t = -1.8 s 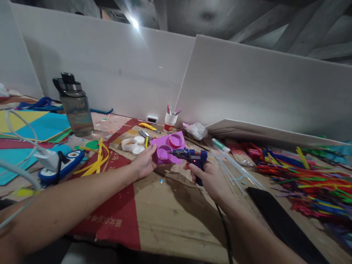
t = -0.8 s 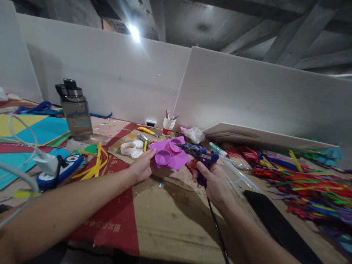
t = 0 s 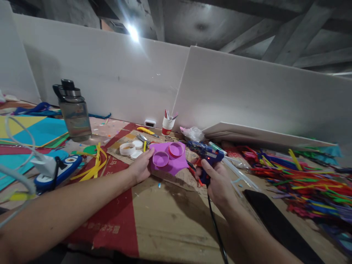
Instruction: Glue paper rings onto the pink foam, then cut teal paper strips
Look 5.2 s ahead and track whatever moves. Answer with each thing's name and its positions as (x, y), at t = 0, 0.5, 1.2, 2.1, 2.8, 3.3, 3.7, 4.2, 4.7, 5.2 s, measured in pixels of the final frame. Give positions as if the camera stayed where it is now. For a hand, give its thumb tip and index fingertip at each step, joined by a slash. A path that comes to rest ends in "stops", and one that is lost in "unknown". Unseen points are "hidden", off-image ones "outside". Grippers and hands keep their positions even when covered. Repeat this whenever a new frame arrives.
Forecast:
blue hot glue gun: (207, 153) (194, 157) (190, 162) (183, 168) (179, 172) (189, 164) (188, 164) (189, 163) (191, 163) (188, 165)
left hand: (157, 148)/(163, 148) (155, 147)/(166, 149) (164, 160)/(166, 147) (159, 155)/(163, 151) (159, 159)/(164, 153) (164, 158)/(166, 149) (168, 158)/(172, 152) (168, 160)/(172, 153) (168, 159)/(170, 151) (169, 161)/(172, 154)
right hand: (202, 159)/(199, 161) (190, 164)/(192, 167) (188, 168)/(187, 164) (188, 176)/(183, 164) (187, 181)/(179, 167) (189, 171)/(186, 166) (190, 171)/(186, 167) (189, 169)/(186, 166) (191, 168)/(189, 163) (189, 171)/(186, 162)

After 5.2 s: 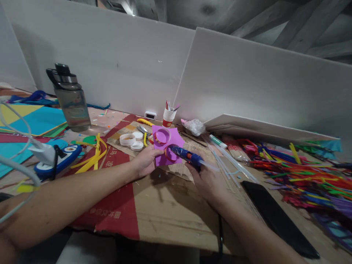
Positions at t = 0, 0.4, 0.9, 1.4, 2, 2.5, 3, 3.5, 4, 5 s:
pink foam sheet with paper rings: (166, 144) (163, 139) (166, 139) (164, 140) (166, 138) (166, 142) (156, 137) (161, 141) (165, 143) (174, 153)
blue hot glue gun: (188, 156) (188, 155) (187, 158) (193, 154) (186, 158) (194, 152) (202, 145) (211, 151) (210, 151) (210, 159)
left hand: (169, 152)/(172, 145) (167, 146)/(169, 141) (167, 147)/(171, 145) (166, 147)/(169, 143) (166, 145)/(169, 143) (167, 147)/(171, 143) (158, 141)/(161, 135) (162, 144)/(164, 139) (164, 149)/(167, 145) (172, 164)/(177, 157)
right hand: (188, 162)/(186, 153) (191, 160)/(190, 151) (186, 164)/(186, 163) (190, 159)/(190, 158) (186, 164)/(184, 159) (191, 157)/(190, 155) (198, 151)/(199, 152) (205, 152)/(209, 151) (206, 152)/(209, 155) (186, 159)/(189, 167)

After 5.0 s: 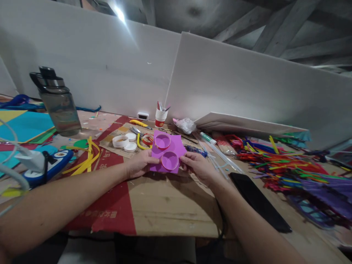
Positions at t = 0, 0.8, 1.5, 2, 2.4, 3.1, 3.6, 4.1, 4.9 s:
pink foam sheet with paper rings: (167, 152) (167, 151) (166, 150) (168, 148) (175, 143) (216, 140) (216, 151) stops
left hand: (165, 162)/(169, 156) (169, 160)/(170, 151) (168, 156)/(170, 151) (166, 154)/(169, 149) (163, 149)/(164, 152) (149, 135)/(150, 140) (136, 128)/(137, 133) (130, 124)/(132, 128) (156, 143)/(156, 150)
right hand: (178, 157)/(181, 164) (175, 161)/(177, 164) (172, 167)/(173, 150) (184, 152)/(183, 143) (189, 149)/(189, 141) (225, 141)/(224, 141) (222, 144)/(224, 140) (191, 144)/(191, 140) (148, 169)/(149, 161)

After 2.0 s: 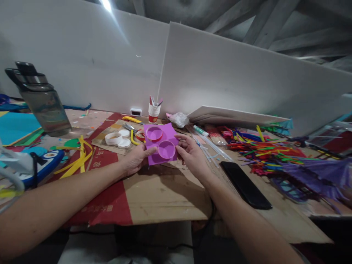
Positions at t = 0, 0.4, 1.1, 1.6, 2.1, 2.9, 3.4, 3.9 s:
pink foam sheet with paper rings: (161, 142) (167, 138) (208, 133) (208, 142) stops
left hand: (159, 148)/(162, 143) (156, 144)/(157, 147) (141, 131)/(143, 136) (128, 125)/(130, 130) (122, 121)/(125, 125) (149, 138)/(149, 145) (162, 163)/(154, 164) (120, 203)/(108, 195)
right hand: (176, 145)/(175, 137) (181, 142)/(180, 134) (216, 132)/(215, 132) (213, 135)/(215, 132) (183, 138)/(183, 134) (143, 164)/(143, 156) unknown

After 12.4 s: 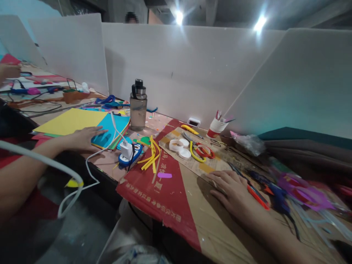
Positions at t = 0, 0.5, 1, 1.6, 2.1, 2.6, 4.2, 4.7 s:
red paper sheets: (41, 137) (41, 137) (41, 137) (41, 137) (95, 128) (89, 131) hidden hidden
left hand: (103, 149)/(107, 129) (101, 135)/(100, 133) (101, 132)/(96, 138) (94, 151)/(98, 133) (89, 137)/(85, 128) (78, 134)/(88, 130) unknown
right hand: (213, 188)/(206, 178) (209, 188)/(201, 177) (144, 142)/(142, 139) (120, 135)/(112, 133) unknown

